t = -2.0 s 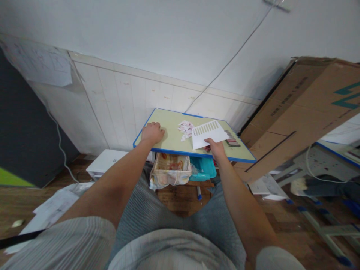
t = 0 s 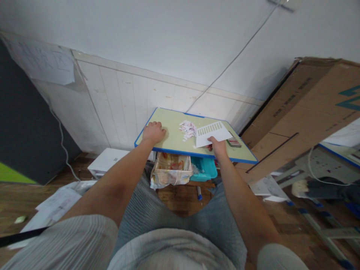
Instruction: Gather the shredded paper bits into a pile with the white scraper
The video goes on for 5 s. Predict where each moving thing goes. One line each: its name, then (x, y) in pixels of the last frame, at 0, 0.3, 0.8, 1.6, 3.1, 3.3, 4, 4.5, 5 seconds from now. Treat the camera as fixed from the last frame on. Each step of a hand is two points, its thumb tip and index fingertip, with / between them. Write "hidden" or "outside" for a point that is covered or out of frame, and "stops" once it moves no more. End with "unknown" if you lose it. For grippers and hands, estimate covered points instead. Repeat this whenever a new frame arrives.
white slotted plastic scraper: (211, 134) (209, 133) (211, 135) (204, 129) (211, 132) (212, 133) (213, 135) (212, 134) (206, 130)
right hand: (207, 138)/(210, 138) (205, 139)/(208, 139) (209, 141)/(211, 137) (196, 132)/(200, 134) (205, 138)/(208, 139) (208, 138)/(209, 136) (211, 139)/(213, 134) (208, 137)/(212, 136) (198, 135)/(202, 137)

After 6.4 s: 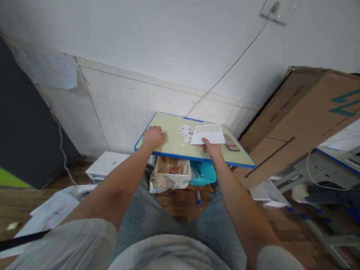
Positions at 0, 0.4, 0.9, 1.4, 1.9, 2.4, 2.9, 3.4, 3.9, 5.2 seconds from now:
white slotted plastic scraper: (208, 134) (204, 134) (204, 134) (204, 133) (204, 134) (206, 134) (207, 134) (207, 134) (206, 136) (200, 139)
right hand: (200, 137)/(204, 139) (197, 137)/(200, 139) (197, 139)/(200, 140) (198, 137)/(200, 138) (198, 139)/(200, 141) (200, 139)/(202, 140) (200, 139)/(202, 139) (202, 139)/(203, 140) (202, 141)/(204, 141) (198, 144)/(200, 144)

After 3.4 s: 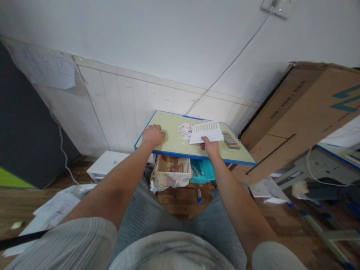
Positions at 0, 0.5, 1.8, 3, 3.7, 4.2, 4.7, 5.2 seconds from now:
white slotted plastic scraper: (206, 133) (206, 135) (200, 137) (203, 137) (203, 135) (200, 137) stops
right hand: (201, 138)/(202, 138) (201, 139)/(204, 140) (197, 143)/(199, 142) (200, 142)/(203, 142) (199, 141)/(202, 141) (196, 142)/(198, 143) stops

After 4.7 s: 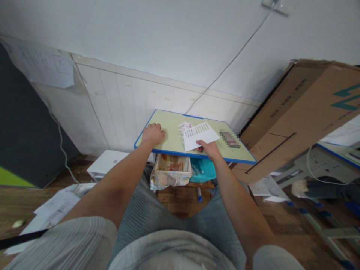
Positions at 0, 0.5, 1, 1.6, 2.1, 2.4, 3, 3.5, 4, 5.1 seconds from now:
white slotted plastic scraper: (200, 136) (200, 135) (204, 132) (200, 134) (198, 136) (198, 136) (204, 132) (205, 133) (207, 135) (217, 135)
left hand: (162, 131)/(159, 130) (162, 131)/(159, 130) (162, 131)/(159, 130) (162, 131)/(160, 130) (162, 131)/(160, 130) (162, 131)/(160, 130) (162, 131)/(160, 130) (162, 131)/(160, 130) (162, 132)/(160, 130) (178, 116)/(176, 114)
right hand: (195, 142)/(198, 143) (195, 140)/(199, 141) (197, 136)/(200, 139) (195, 139)/(199, 142) (193, 141)/(197, 142) (193, 141)/(197, 141) (197, 136)/(200, 139) (197, 136)/(200, 139) (200, 138)/(203, 142) (209, 139)/(212, 149)

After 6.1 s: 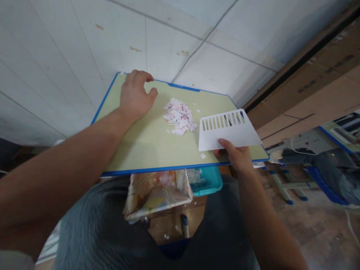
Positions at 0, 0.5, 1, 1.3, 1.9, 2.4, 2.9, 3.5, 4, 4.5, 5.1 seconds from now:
white slotted plastic scraper: (227, 131) (231, 131) (231, 134) (228, 127) (219, 131) (212, 139) (219, 127) (193, 99) (184, 110) (186, 108) (187, 107)
left hand: (157, 85)/(153, 80) (154, 85)/(147, 79) (153, 84)/(144, 80) (144, 94)/(141, 84) (135, 97)/(128, 90) (138, 99)/(131, 91) (136, 99)/(134, 92) (146, 93)/(146, 82) (144, 93)/(145, 85) (150, 93)/(144, 85) (150, 91)/(143, 84)
right hand: (216, 137)/(220, 148) (220, 140)/(224, 147) (222, 141)/(226, 149) (215, 136)/(215, 147) (207, 141)/(209, 154) (200, 150)/(204, 161) (208, 132)/(208, 143) (180, 113)/(190, 126) (175, 126)/(183, 136) (173, 125)/(184, 139) (178, 123)/(189, 135)

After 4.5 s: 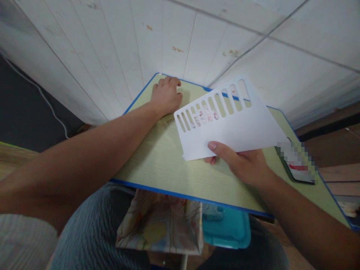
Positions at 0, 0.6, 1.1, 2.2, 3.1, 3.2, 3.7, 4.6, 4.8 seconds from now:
white slotted plastic scraper: (224, 123) (226, 121) (219, 156) (250, 117) (269, 112) (269, 115) (232, 107) (168, 97) (170, 101)
pile of shredded paper bits: (204, 116) (204, 116) (204, 116) (203, 128) (208, 127) (208, 127) (196, 126) (187, 128) (187, 128)
left hand: (183, 95)/(180, 86) (183, 93)/(179, 85) (181, 97)/(183, 84) (178, 94)/(179, 84) (178, 95)/(179, 85) (178, 95)/(179, 84) (170, 90)/(174, 78) unknown
right hand: (201, 142)/(210, 161) (208, 140)/(219, 157) (228, 181)/(231, 179) (234, 131)/(241, 146) (247, 121)/(252, 125) (253, 124)/(258, 124) (219, 114)/(224, 117) (160, 108)/(161, 114) (164, 112)/(165, 114)

